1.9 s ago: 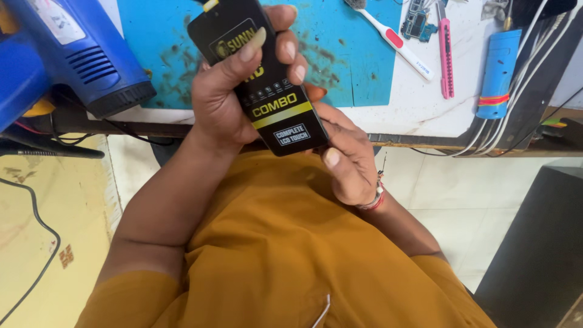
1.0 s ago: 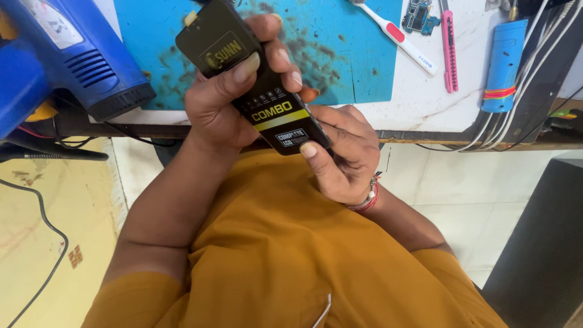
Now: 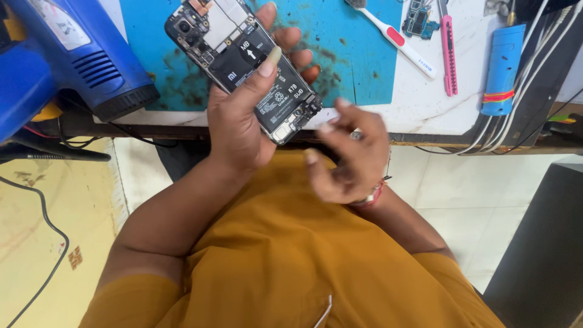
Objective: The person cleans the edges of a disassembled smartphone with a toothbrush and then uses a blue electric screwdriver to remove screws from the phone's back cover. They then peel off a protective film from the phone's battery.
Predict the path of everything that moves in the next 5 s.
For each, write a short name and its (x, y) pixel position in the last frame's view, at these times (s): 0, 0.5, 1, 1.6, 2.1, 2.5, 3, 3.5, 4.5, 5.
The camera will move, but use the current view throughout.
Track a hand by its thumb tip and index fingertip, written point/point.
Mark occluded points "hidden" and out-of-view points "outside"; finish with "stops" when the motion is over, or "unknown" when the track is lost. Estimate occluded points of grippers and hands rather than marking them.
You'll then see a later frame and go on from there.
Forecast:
disassembled black smartphone: (243, 64) (240, 68) (251, 71) (271, 74) (278, 72) (258, 69) (71, 236) (49, 263) (235, 72) (238, 74)
left hand: (269, 63)/(269, 19) (273, 76)/(267, 18) (278, 78)/(279, 26) (302, 94)/(305, 33) (316, 112)/(309, 32) (306, 105)/(287, 15) (111, 225)/(28, 192) (52, 242)/outside (288, 100)/(251, 17) (293, 98)/(255, 20)
right hand: (315, 142)/(322, 118) (318, 127)/(338, 98) (314, 131)/(324, 108) (321, 109)/(332, 97) (352, 95)/(361, 81) (337, 119)/(340, 94) (154, 201)/(149, 187) (135, 252)/(129, 219) (326, 97)/(316, 91) (323, 102)/(317, 88)

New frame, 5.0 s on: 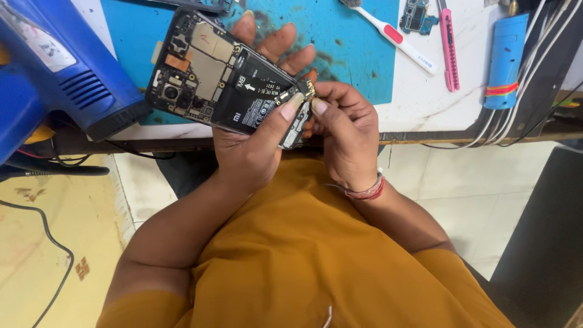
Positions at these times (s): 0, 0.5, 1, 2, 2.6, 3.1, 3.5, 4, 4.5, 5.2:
disassembled black smartphone: (232, 80) (225, 81) (225, 79) (220, 84) (220, 87) (223, 87) (227, 88) (232, 88) (241, 91) (245, 93)
left hand: (290, 104)/(247, 24) (286, 106)/(238, 27) (284, 106)/(231, 21) (273, 106)/(229, 30) (280, 107)/(239, 37) (285, 107)/(250, 49) (285, 106)/(262, 65) (258, 88)/(247, 45) (243, 79)/(258, 52) (232, 60)/(261, 52)
right hand: (321, 103)/(314, 89) (314, 104)/(312, 91) (330, 109)/(331, 88) (313, 119)/(323, 89) (314, 114)/(312, 102) (301, 124)/(305, 104) (298, 120)/(302, 111) (305, 122)/(315, 108) (304, 129)/(317, 116) (307, 127)/(317, 119)

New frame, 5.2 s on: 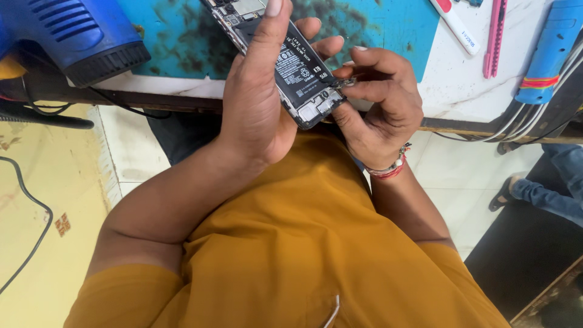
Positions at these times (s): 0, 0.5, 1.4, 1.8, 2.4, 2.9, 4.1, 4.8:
disassembled black smartphone: (271, 47) (272, 45) (275, 49) (296, 51) (282, 47) (285, 46) stops
left hand: outside outside/(303, 13) outside/(302, 8) (260, 20)/(312, 13) (247, 20)/(308, 40) (255, 18)/(309, 32) (253, 21)/(314, 27) (269, 29)/(317, 22)
right hand: (334, 98)/(348, 90) (334, 98)/(346, 88) (329, 100)/(346, 102) (341, 114)/(357, 109) (314, 120)/(338, 104) (315, 121)/(336, 107) (312, 132)/(322, 118) (326, 112)/(336, 109)

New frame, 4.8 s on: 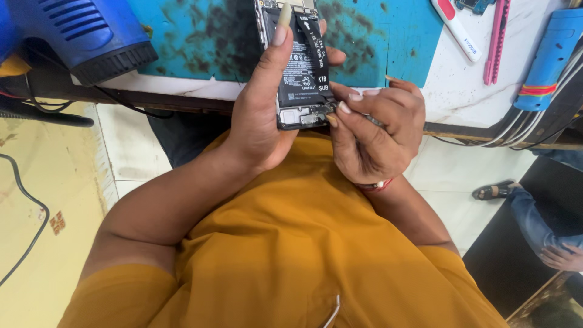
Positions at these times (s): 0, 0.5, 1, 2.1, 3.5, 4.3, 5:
disassembled black smartphone: (294, 49) (293, 50) (291, 46) (286, 40) (287, 37) stops
left hand: (276, 31)/(323, 25) (272, 27)/(322, 26) (265, 30)/(319, 27) (301, 120)/(304, 92) (305, 110)/(308, 87) (302, 98)/(311, 79) (302, 97)/(308, 78)
right hand: (329, 116)/(340, 112) (319, 132)/(327, 118) (315, 123)/(318, 115) (324, 111)/(330, 100) (331, 96)/(337, 95) (330, 94)/(338, 94) (325, 96)/(340, 92)

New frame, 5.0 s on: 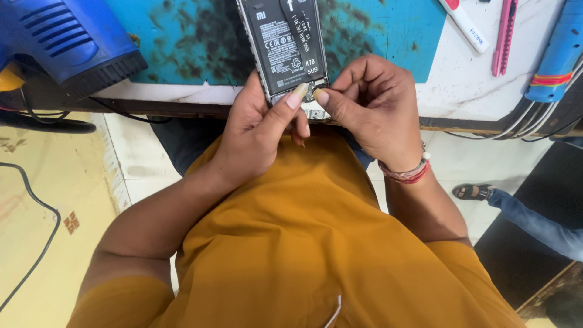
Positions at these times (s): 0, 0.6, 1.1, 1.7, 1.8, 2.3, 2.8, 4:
disassembled black smartphone: (282, 32) (301, 34) (308, 35) (307, 68) (309, 71) (325, 82) (335, 79) (311, 100)
left hand: (296, 96)/(302, 75) (308, 104)/(312, 76) (318, 107)/(328, 79) (331, 96)/(335, 81) (332, 98)/(334, 81) (339, 108)/(343, 93) (347, 107)/(348, 88) (296, 104)/(317, 91)
right hand: (321, 94)/(337, 88) (334, 99)/(337, 98) (346, 120)/(353, 122) (339, 66)/(348, 61) (339, 69)/(347, 61) (358, 71)/(373, 66) (366, 60)/(391, 57) (349, 129)/(313, 114)

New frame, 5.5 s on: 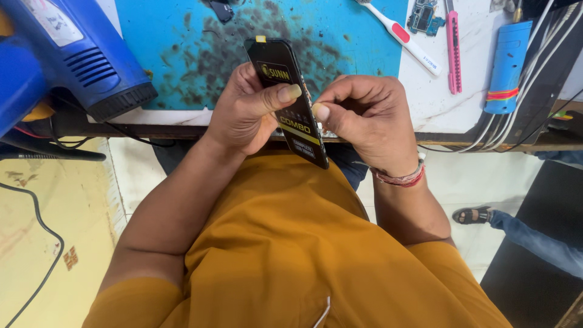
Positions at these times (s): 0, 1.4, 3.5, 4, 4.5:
disassembled black smartphone: (288, 102) (289, 105) (238, 59) (171, 51) (280, 54)
white plastic packet with blue print: hidden hidden hidden outside (307, 35)
left hand: (291, 92)/(289, 82) (293, 96)/(291, 86) (247, 89)/(245, 73) (195, 82)/(187, 69) (272, 85)/(258, 56)

